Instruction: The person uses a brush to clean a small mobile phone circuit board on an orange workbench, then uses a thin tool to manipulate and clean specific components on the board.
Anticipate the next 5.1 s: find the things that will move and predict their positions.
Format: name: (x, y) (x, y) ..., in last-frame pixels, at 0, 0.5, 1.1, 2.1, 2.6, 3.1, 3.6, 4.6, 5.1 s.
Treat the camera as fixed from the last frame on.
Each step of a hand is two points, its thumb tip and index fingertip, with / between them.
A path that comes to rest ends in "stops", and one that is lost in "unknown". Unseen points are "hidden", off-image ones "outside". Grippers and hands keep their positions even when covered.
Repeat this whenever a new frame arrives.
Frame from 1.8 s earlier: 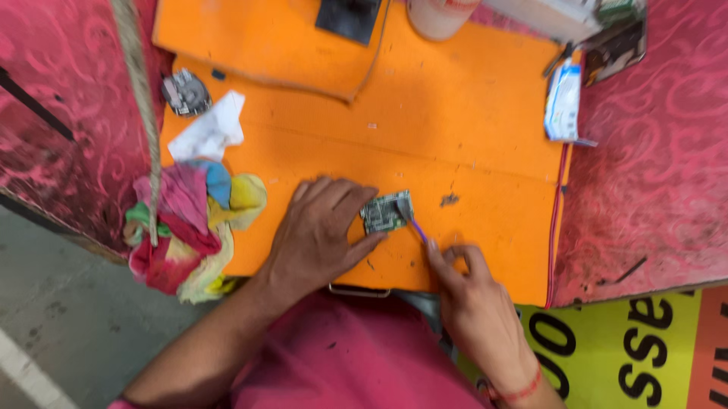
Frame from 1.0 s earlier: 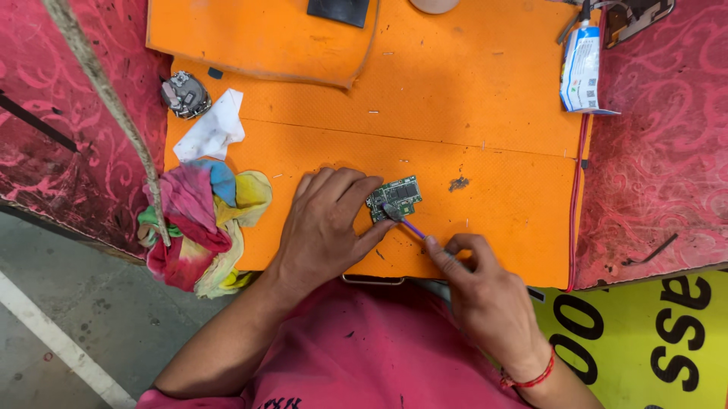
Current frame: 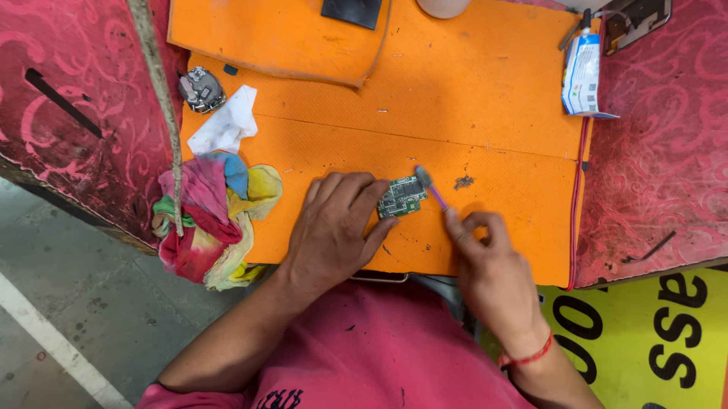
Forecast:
purple toothbrush: (445, 208) (442, 214) (444, 205) (426, 212) (433, 225) (427, 196) (435, 203) (428, 188) (432, 207)
small green circuit board: (400, 197) (400, 198) (402, 182) (407, 180) (410, 176) (405, 186) (407, 186) (373, 190) (373, 190)
left hand: (394, 223)/(387, 183) (389, 224)/(384, 181) (383, 206)/(387, 161) (391, 206)/(384, 159) (392, 203)/(384, 160) (386, 211)/(380, 170) (388, 210)/(383, 168) outside/(505, 388) (463, 364)/(469, 337)
right hand: (462, 253)/(447, 213) (469, 254)/(445, 217) (465, 244)/(447, 209) (456, 251)/(429, 210) (466, 270)/(437, 226) (449, 237)/(429, 198) (460, 241)/(438, 202) (447, 229)/(432, 194) (449, 255)/(435, 209)

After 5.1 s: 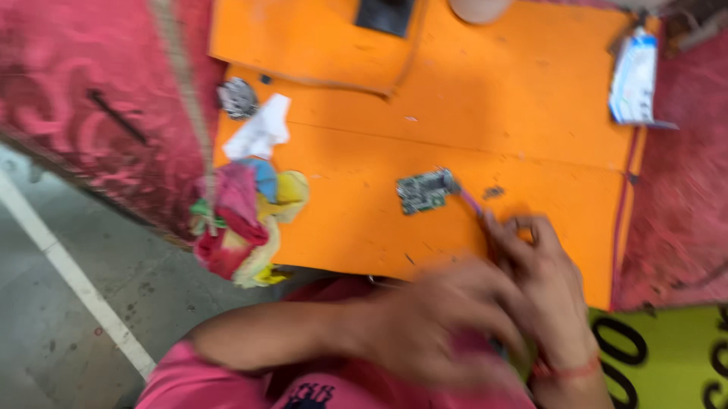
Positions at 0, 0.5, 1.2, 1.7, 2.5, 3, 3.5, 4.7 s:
purple toothbrush: (481, 212) (473, 219) (478, 208) (479, 208) (461, 226) (470, 215) (452, 224) (467, 234)
small green circuit board: (425, 191) (423, 197) (452, 182) (448, 186) (449, 190) (432, 202) (436, 191) (441, 174)
left hand: (504, 377)/(513, 350) (424, 225)/(412, 183) (439, 215)/(428, 165) (436, 212)/(427, 164) (445, 215)/(435, 163) (444, 217)/(434, 171) (427, 209)/(425, 164) (422, 202)/(424, 164)
right hand: (495, 264)/(485, 215) (496, 260)/(479, 219) (497, 256)/(482, 210) (501, 248)/(484, 208) (499, 278)/(470, 235) (501, 253)/(481, 219) (483, 259)/(460, 221) (489, 279)/(469, 226)

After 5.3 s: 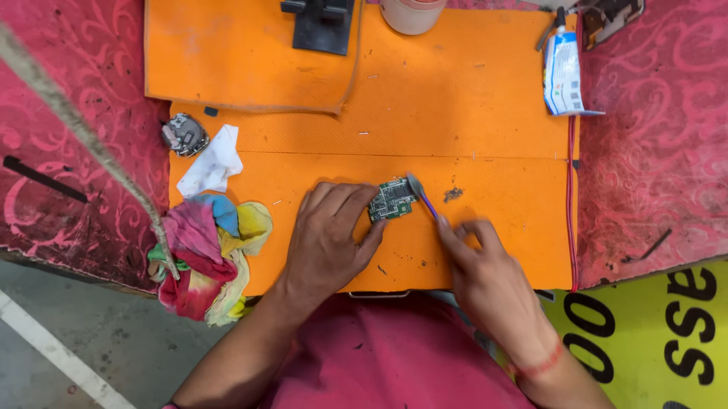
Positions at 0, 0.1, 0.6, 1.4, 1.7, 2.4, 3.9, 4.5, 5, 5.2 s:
purple toothbrush: (437, 217) (440, 234) (423, 214) (424, 210) (397, 235) (409, 236) (423, 225) (437, 203) (439, 197) (416, 227)
small green circuit board: (391, 199) (391, 203) (391, 198) (382, 206) (369, 199) (394, 194) (391, 197) (389, 196) (393, 198) (390, 205)
left hand: (381, 222)/(376, 189) (379, 222)/(373, 190) (387, 224)/(382, 193) (381, 230)/(369, 203) (365, 232)/(352, 195) (383, 224)/(379, 185) (382, 224)/(372, 185) (379, 241)/(376, 217) (384, 237)/(377, 205) (384, 236)/(365, 195)
right hand: (454, 255)/(437, 218) (456, 267)/(439, 230) (449, 259)/(430, 219) (458, 244)/(430, 220) (437, 264)/(401, 230) (448, 272)/(414, 229) (453, 259)/(423, 224) (457, 253)/(435, 214) (455, 241)/(438, 205) (443, 264)/(418, 230)

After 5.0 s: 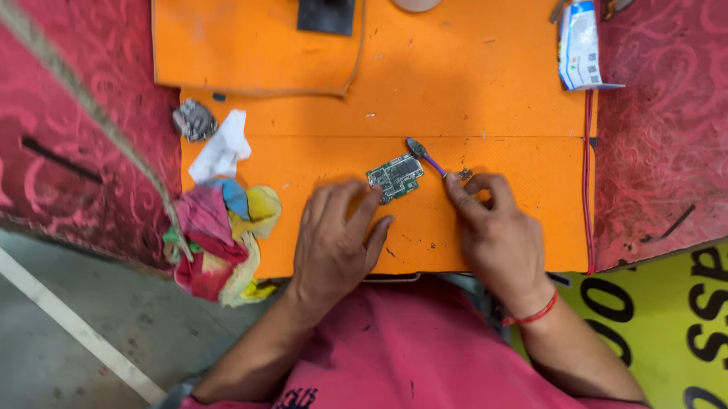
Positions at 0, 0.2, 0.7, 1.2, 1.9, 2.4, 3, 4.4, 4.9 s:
purple toothbrush: (445, 175) (421, 207) (421, 208) (431, 200) (434, 188) (434, 190) (408, 204) (451, 175) (381, 184)
left hand: (388, 218)/(379, 186) (389, 217)/(367, 176) (388, 213)/(369, 176) (386, 214)/(368, 177) (377, 208)/(365, 177) (376, 207)/(371, 176) (375, 211)/(374, 165) (373, 204)/(360, 160) (381, 207)/(381, 181)
right hand: (463, 220)/(443, 183) (451, 243)/(423, 210) (448, 239)/(421, 208) (459, 224)/(427, 199) (459, 224)/(435, 192) (463, 230)/(438, 196) (464, 217)/(420, 196) (487, 196)/(446, 172) (389, 229)/(383, 189)

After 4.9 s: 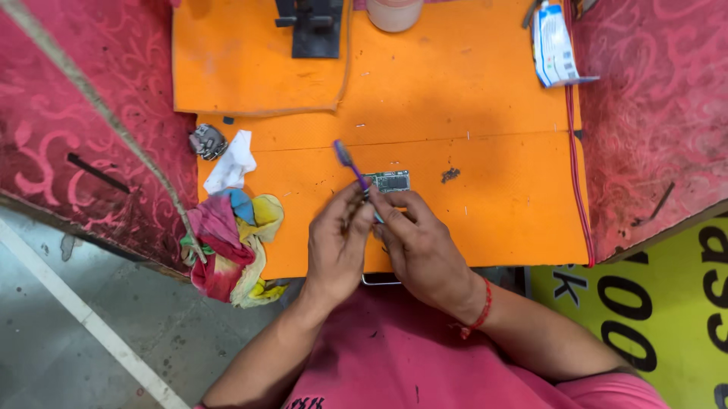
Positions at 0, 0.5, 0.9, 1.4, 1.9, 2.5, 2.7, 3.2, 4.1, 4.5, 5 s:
purple toothbrush: (366, 189) (315, 63) (343, 95) (331, 106) (338, 97) (345, 113) (352, 139) (358, 176) (334, 212) (355, 192) (353, 193)
small green circuit board: (387, 185) (372, 134) (374, 85) (375, 95) (375, 92) (381, 100) (380, 121) (378, 163) (379, 170) (377, 166) (376, 164)
left hand: (366, 209)/(369, 187) (316, 70)/(313, 44) (333, 112)/(345, 91) (327, 112)/(328, 92) (330, 111)/(333, 96) (332, 130)/(336, 114) (337, 163)/(341, 144) (344, 196)/(350, 175) (318, 240)/(324, 206) (341, 216)/(345, 189) (339, 218)/(343, 191)
right hand: (378, 230)/(367, 192) (385, 157)/(378, 122) (390, 104)/(384, 68) (385, 111)/(379, 72) (389, 109)/(385, 81) (399, 117)/(393, 85) (399, 139)/(391, 107) (402, 170)/(383, 145) stops

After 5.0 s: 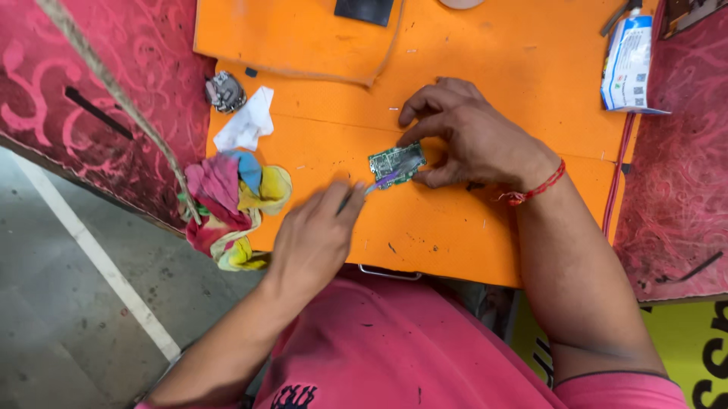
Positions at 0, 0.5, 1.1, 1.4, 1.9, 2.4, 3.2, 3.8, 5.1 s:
purple toothbrush: (366, 191) (347, 210) (358, 200) (369, 211) (365, 209) (362, 207) (342, 201) (364, 185) (344, 223)
small green circuit board: (397, 165) (402, 168) (402, 167) (401, 171) (402, 174) (400, 176) (401, 180) (395, 181) (398, 188)
left hand: (346, 214)/(356, 187) (335, 227)/(346, 199) (339, 220)/(353, 194) (350, 226)/(362, 205) (343, 226)/(359, 200) (344, 221)/(355, 202) (327, 210)/(344, 192) (339, 205)/(355, 182) (326, 237)/(340, 214)
right hand: (424, 179)/(407, 151) (426, 185)/(413, 154) (422, 184)/(415, 153) (419, 191)/(418, 156) (420, 194)/(419, 161) (423, 195)/(421, 162) (426, 194)/(415, 165) (420, 197)/(409, 163) (424, 202)/(413, 170)

